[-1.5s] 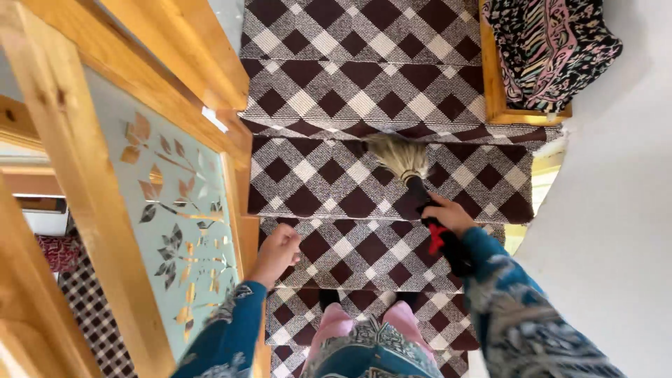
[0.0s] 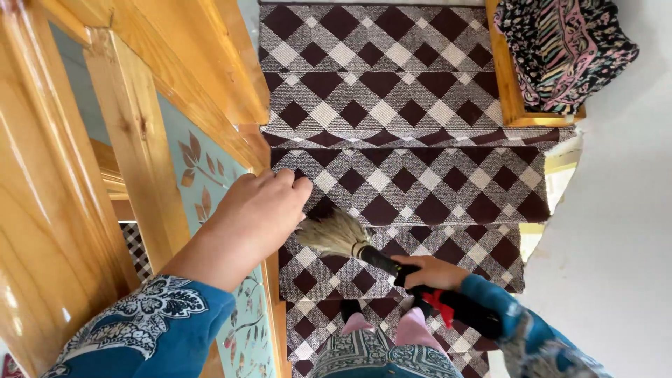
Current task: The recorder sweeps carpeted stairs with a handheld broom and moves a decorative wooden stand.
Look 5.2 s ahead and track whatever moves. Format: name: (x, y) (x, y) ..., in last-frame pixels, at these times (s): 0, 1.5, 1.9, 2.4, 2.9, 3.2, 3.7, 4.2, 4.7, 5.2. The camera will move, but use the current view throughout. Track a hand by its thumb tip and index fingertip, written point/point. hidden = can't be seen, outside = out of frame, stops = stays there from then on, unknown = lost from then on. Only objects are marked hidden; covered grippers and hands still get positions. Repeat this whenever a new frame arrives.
handheld straw broom with black handle: (388, 266) (341, 203) (361, 211) (390, 227) (384, 260) (410, 216) (425, 221) (448, 235) (475, 244) (497, 234)
left hand: (298, 212)/(294, 196) (271, 173)/(254, 147) (276, 174)/(258, 143) (274, 183)/(260, 152) (276, 185)/(260, 158) (275, 187)/(261, 161) (294, 205)/(282, 184) (381, 260)/(367, 246) (449, 262)/(435, 253) (473, 265)/(465, 262)
right hand: (406, 283)/(390, 257) (347, 226)/(344, 203) (374, 238)/(363, 214) (406, 248)/(393, 225) (406, 275)/(392, 250) (414, 240)/(411, 220) (433, 249)/(431, 228) (481, 257)/(460, 236) (505, 263)/(482, 243) (523, 254)/(506, 235)

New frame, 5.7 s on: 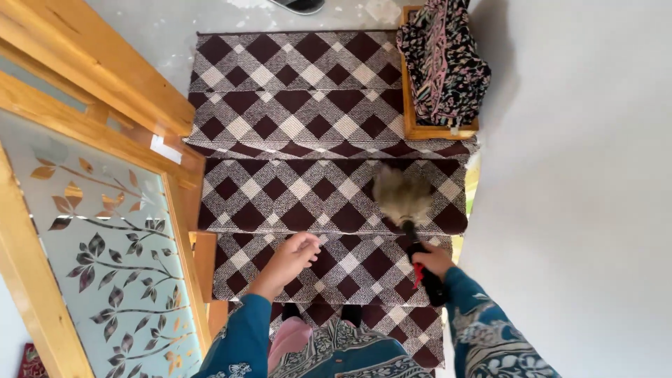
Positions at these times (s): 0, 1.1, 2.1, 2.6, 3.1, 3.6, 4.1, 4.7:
handheld straw broom with black handle: (411, 233) (455, 244) (422, 253) (422, 247) (444, 218) (469, 223) (446, 240) (411, 239)
left hand: (316, 246)/(321, 244) (347, 244)/(352, 245) (335, 239)/(341, 241) (334, 234)/(341, 237) (329, 234)/(335, 237) (322, 239)/(330, 241) (322, 240)/(329, 243) (316, 243)/(323, 245)
right hand: (413, 259)/(410, 246) (457, 276)/(457, 259) (445, 278)/(436, 261) (436, 275)/(437, 258) (444, 238)/(444, 230) (475, 249)/(471, 234) (472, 270)/(463, 252) (437, 268)/(429, 250)

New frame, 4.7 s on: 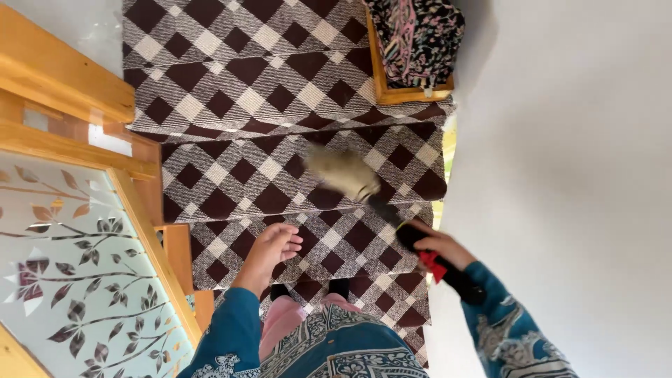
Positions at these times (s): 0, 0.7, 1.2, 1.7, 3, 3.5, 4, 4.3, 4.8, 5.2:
handheld straw broom with black handle: (390, 215) (329, 205) (237, 245) (191, 253) (190, 286) (214, 349) (196, 321) (209, 306) (194, 307) (194, 308)
left hand: (289, 232)/(297, 232) (199, 255)/(209, 250) (149, 272)/(160, 269) (102, 284)/(116, 281) (189, 312)/(210, 308) outside/(230, 369) (215, 345)/(210, 340) (224, 323)/(222, 317) (214, 326)/(209, 322) (203, 334)/(203, 323)
right hand: (418, 244)/(409, 224) (351, 234)/(347, 212) (259, 258)/(259, 241) (206, 262)/(210, 245) (217, 320)/(217, 297) (280, 375)/(271, 368) (290, 373)/(283, 370) (292, 376)/(285, 373) outside outside

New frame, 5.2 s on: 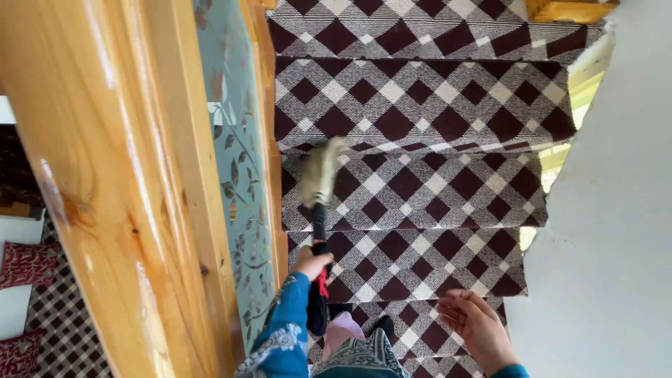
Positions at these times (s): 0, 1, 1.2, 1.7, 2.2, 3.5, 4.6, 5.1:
handheld straw broom with black handle: (318, 228) (371, 250) (357, 231) (384, 254) (381, 245) (395, 264) (338, 246) (308, 222)
left hand: (331, 257)/(325, 248) (367, 277)/(362, 270) (355, 262)/(348, 249) (372, 281)/(368, 267) (366, 267)/(364, 258) (381, 289)/(378, 277) (351, 267)/(346, 267) (332, 237)/(322, 238)
right hand: (464, 297)/(450, 293) (467, 311)/(455, 309) (469, 305)/(456, 302) (471, 317)/(459, 313) (476, 326)/(464, 322) (468, 324)/(456, 320) (443, 308)/(432, 306) (459, 313)/(446, 309)

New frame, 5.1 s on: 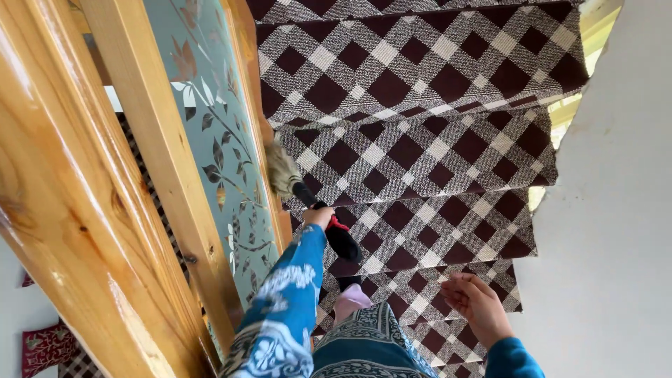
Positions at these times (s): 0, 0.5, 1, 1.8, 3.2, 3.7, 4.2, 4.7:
handheld straw broom with black handle: (307, 197) (312, 197) (325, 201) (305, 204) (427, 211) (434, 189) (493, 203) (532, 226)
left hand: (332, 211)/(323, 213) (333, 221)/(322, 219) (333, 234)/(324, 231) (327, 233)/(314, 226) (428, 236)/(420, 226) (447, 219)/(433, 214) (490, 237)/(474, 223) (522, 256)/(510, 249)
right hand: (465, 278)/(452, 275) (475, 276)/(462, 273) (467, 278)/(454, 275) (469, 282)/(456, 279) (575, 267)/(563, 264) (605, 257)/(588, 254) (607, 256)/(589, 254) (595, 260)/(574, 265)

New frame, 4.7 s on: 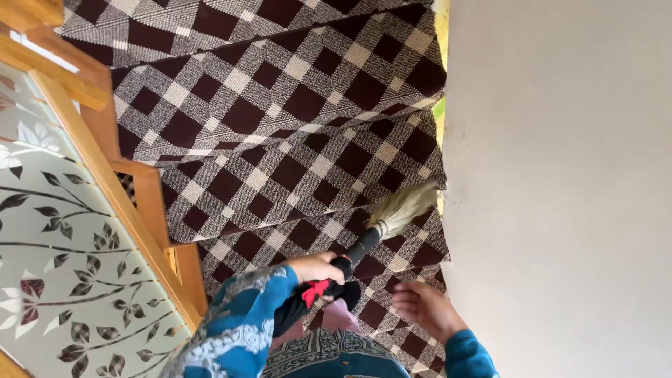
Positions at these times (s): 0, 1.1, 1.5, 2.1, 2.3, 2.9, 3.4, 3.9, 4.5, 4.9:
handheld straw broom with black handle: (360, 249) (418, 230) (429, 192) (424, 217) (419, 218) (412, 207) (390, 235) (390, 235) (417, 241) (443, 220)
left hand: (341, 284)/(342, 275) (334, 237)/(330, 239) (334, 235)/(331, 246) (308, 234)/(310, 238) (310, 232)/(312, 236) (309, 234)/(311, 237) (300, 239)/(301, 243) (304, 243)/(305, 246) (300, 242)/(302, 245) (301, 237)/(304, 240)
right hand: (414, 281)/(399, 287) (435, 262)/(433, 243) (435, 218)/(431, 210) (434, 242)/(433, 229) (442, 246)/(432, 229) (431, 234)/(424, 215) (416, 260)/(406, 237) (412, 264)/(403, 241) (433, 283)/(427, 253) (459, 265)/(451, 239)

